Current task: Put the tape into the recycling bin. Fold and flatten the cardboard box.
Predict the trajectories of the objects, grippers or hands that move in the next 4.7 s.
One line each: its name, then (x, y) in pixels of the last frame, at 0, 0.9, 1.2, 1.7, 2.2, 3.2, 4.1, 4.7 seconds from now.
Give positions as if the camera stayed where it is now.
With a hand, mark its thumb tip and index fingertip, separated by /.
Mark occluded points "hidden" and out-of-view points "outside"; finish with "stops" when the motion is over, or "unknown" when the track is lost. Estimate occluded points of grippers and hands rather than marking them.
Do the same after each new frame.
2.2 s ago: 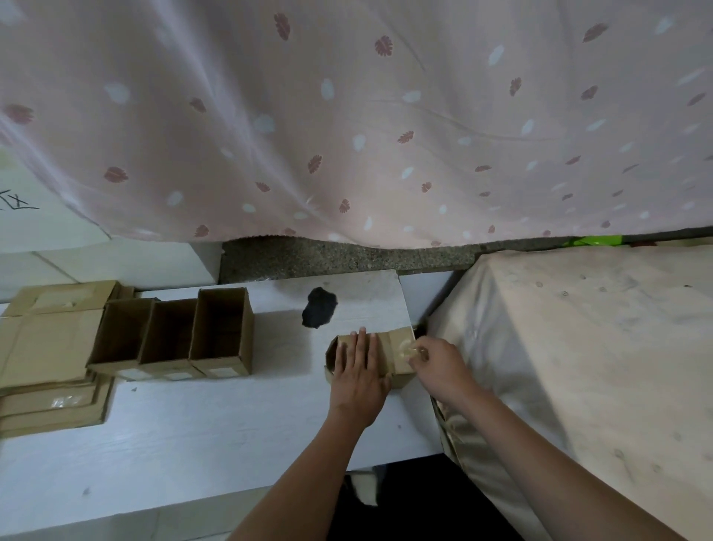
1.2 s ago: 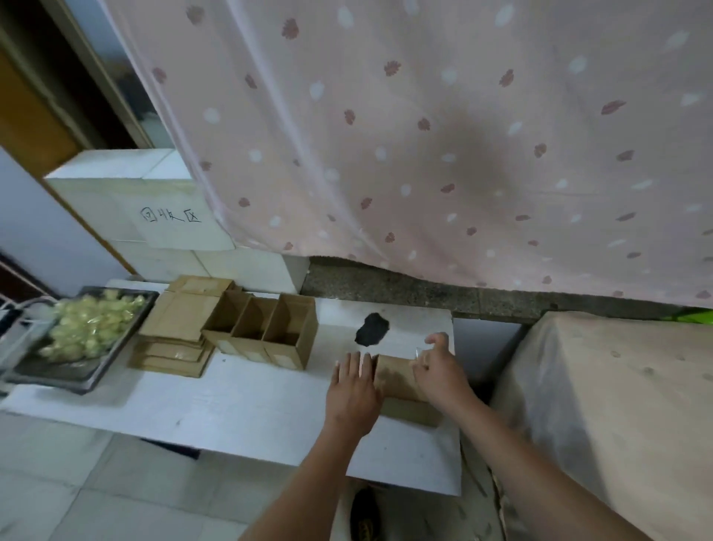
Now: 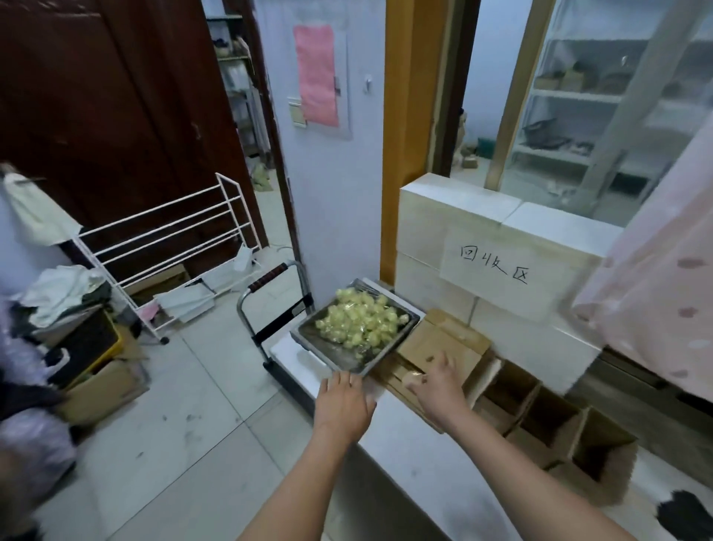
crumpled wad of clear tape: (412, 379) (378, 289) hidden hidden hidden hidden hidden hidden
left hand: (366, 392)/(354, 378) (336, 312)/(328, 308) (336, 303)/(329, 302) (335, 289)/(332, 284) (326, 288)/(322, 287) (384, 329)/(381, 323) (586, 524)/(569, 497) outside
right hand: (409, 383)/(425, 364) (375, 294)/(380, 285) (377, 288)/(379, 287) (372, 291)/(373, 294) (365, 276)/(378, 278) (390, 333)/(409, 332) outside outside

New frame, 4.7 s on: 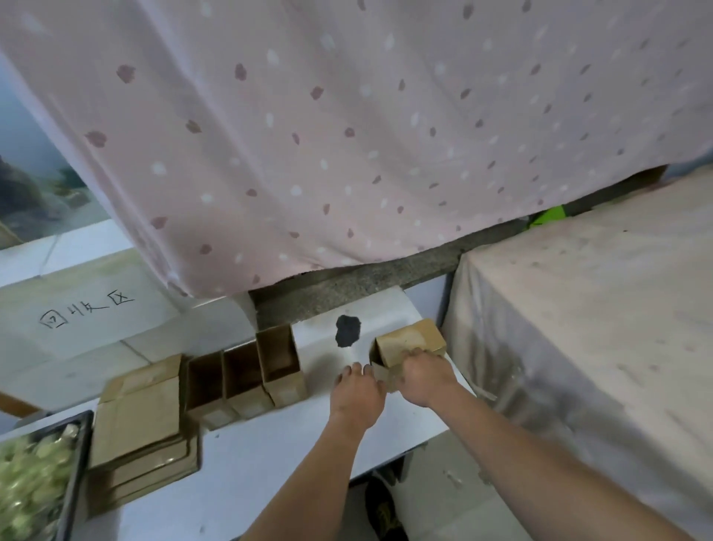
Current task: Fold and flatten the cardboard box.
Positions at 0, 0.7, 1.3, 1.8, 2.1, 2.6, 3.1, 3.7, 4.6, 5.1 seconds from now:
small brown cardboard box: (409, 348) (410, 360) (419, 363) (401, 344) (383, 336) (388, 346) (390, 360) (391, 364) (393, 367) (397, 363)
left hand: (376, 378)/(365, 373) (369, 346)/(365, 352) (363, 357)/(365, 357) (363, 314)/(360, 319) (367, 308)/(358, 299) (388, 319)/(377, 302) (381, 337)/(364, 322) (379, 335)/(368, 339) (376, 334)/(352, 322) (372, 335)/(368, 346)
right hand: (395, 373)/(406, 359) (395, 353)/(399, 317) (402, 362)/(388, 332) (378, 340)/(383, 307) (373, 339)/(387, 307) (387, 314)/(377, 325) (370, 357)/(388, 341) (381, 338)/(390, 336) (397, 324)/(400, 331) (397, 338)/(415, 327)

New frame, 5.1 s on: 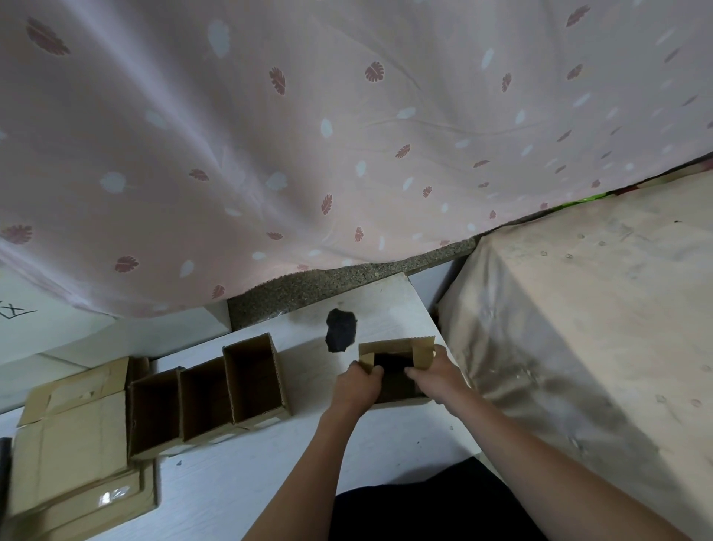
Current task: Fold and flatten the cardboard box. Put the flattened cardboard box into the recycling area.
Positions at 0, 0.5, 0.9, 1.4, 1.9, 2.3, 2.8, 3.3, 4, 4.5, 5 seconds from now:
small brown cardboard box: (397, 370) (400, 377) (397, 371) (404, 366) (390, 366) (396, 367) (395, 365) (395, 366) (400, 367) (385, 406) outside
left hand: (375, 361)/(369, 373) (356, 355)/(360, 352) (383, 374)/(377, 367) (383, 383)/(375, 363) (391, 388)/(381, 361) (390, 386)/(388, 358) (390, 377)/(377, 356) (391, 382)/(377, 350) (381, 373)/(355, 361) (369, 429)/(331, 434) outside
right hand: (407, 368)/(429, 348) (427, 355)/(420, 355) (431, 364)/(437, 358) (424, 384)/(431, 388) (410, 408)/(403, 425) (402, 376)/(406, 348) (397, 375)/(407, 352) (417, 380)/(437, 362) (425, 359)/(433, 360) (405, 376)/(419, 378) (304, 499)/(312, 486)

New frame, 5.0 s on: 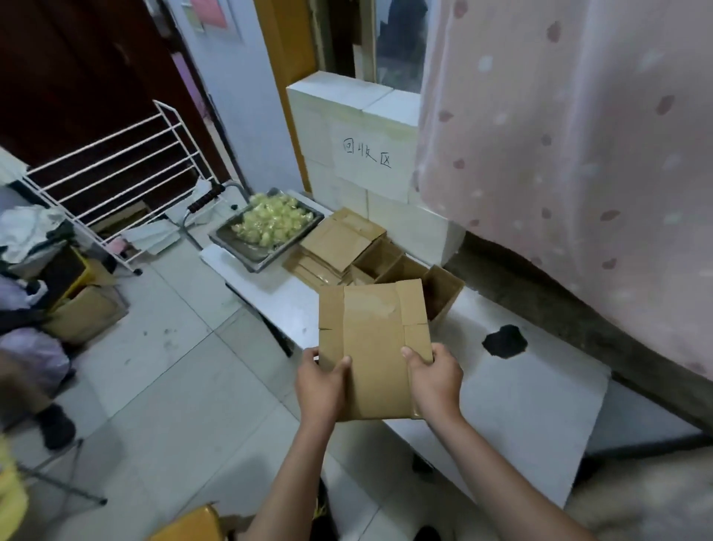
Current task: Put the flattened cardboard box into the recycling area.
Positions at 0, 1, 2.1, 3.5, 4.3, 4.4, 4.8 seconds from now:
small brown cardboard box: (374, 350) (254, 266) (322, 220) (338, 237) stops
left hand: (346, 355)/(328, 349) (234, 269)/(221, 266) (307, 215)/(301, 211) (323, 240)/(331, 223) (335, 240)/(340, 230) (335, 241)/(341, 230) (336, 235)/(342, 222)
right hand: (406, 347)/(414, 349) (274, 258)/(284, 264) (336, 219)/(342, 230) (349, 246)/(364, 247) (341, 240)/(360, 236) (341, 241)/(361, 238) (341, 240)/(359, 229)

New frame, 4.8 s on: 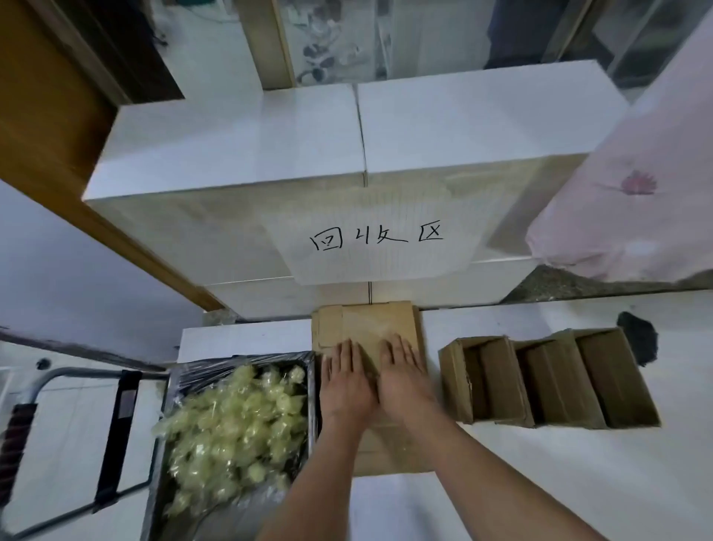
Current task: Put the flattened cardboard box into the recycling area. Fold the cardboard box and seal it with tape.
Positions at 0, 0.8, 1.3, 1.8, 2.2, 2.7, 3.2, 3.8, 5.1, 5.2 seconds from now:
open-topped brown cardboard box: (615, 378) (615, 378) (615, 378) (615, 378) (615, 378) (615, 378) (609, 378) outside outside outside
left hand: (368, 369)/(351, 338) (416, 475)/(389, 438) outside outside/(624, 533) outside/(653, 510) (660, 417)/(614, 383) (601, 348)/(593, 322) (666, 376)/(668, 380) outside outside
right hand: (380, 370)/(386, 332) (455, 479)/(477, 436) outside outside outside (703, 440)/(699, 418) (652, 402)/(644, 399) outside outside outside

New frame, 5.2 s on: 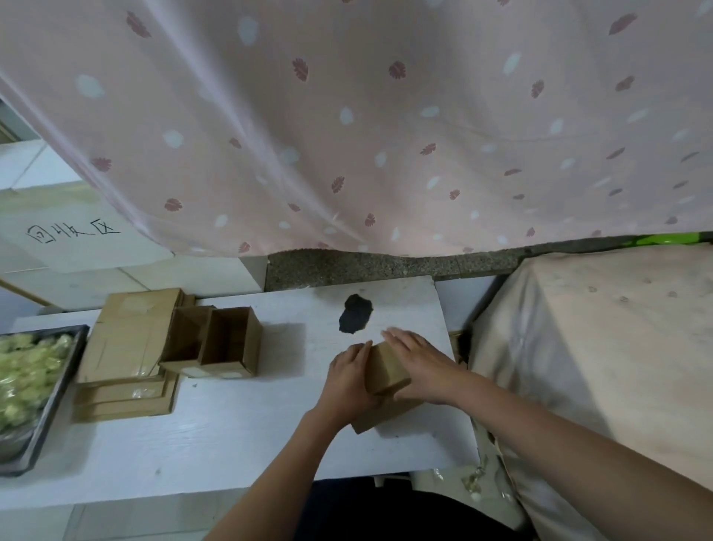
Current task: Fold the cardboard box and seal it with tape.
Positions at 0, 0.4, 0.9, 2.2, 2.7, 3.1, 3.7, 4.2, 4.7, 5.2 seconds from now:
open-topped brown cardboard box: (385, 383) (388, 403) (385, 402) (382, 402) (382, 403) (383, 403) (382, 401) (379, 401) (377, 380) (378, 387)
strip of clear tape: hidden hidden hidden hidden hidden hidden (424, 387) (423, 386) (411, 365) (398, 387)
left hand: (392, 392)/(369, 339) (389, 423)/(381, 368) (410, 415)/(381, 370) (409, 418)/(375, 370) (409, 418)/(376, 371) (407, 418)/(372, 377) (405, 420)/(370, 374) (407, 421)/(373, 374) (393, 409)/(385, 355) (363, 419)/(354, 364)
right hand: (389, 394)/(384, 328) (387, 430)/(393, 371) (392, 398)/(389, 380) (391, 389)/(388, 384) (390, 381)/(387, 383) (406, 392)/(393, 388) (425, 383)/(427, 382) (425, 380)/(422, 383) (420, 361)/(422, 356) (426, 387)/(423, 392)

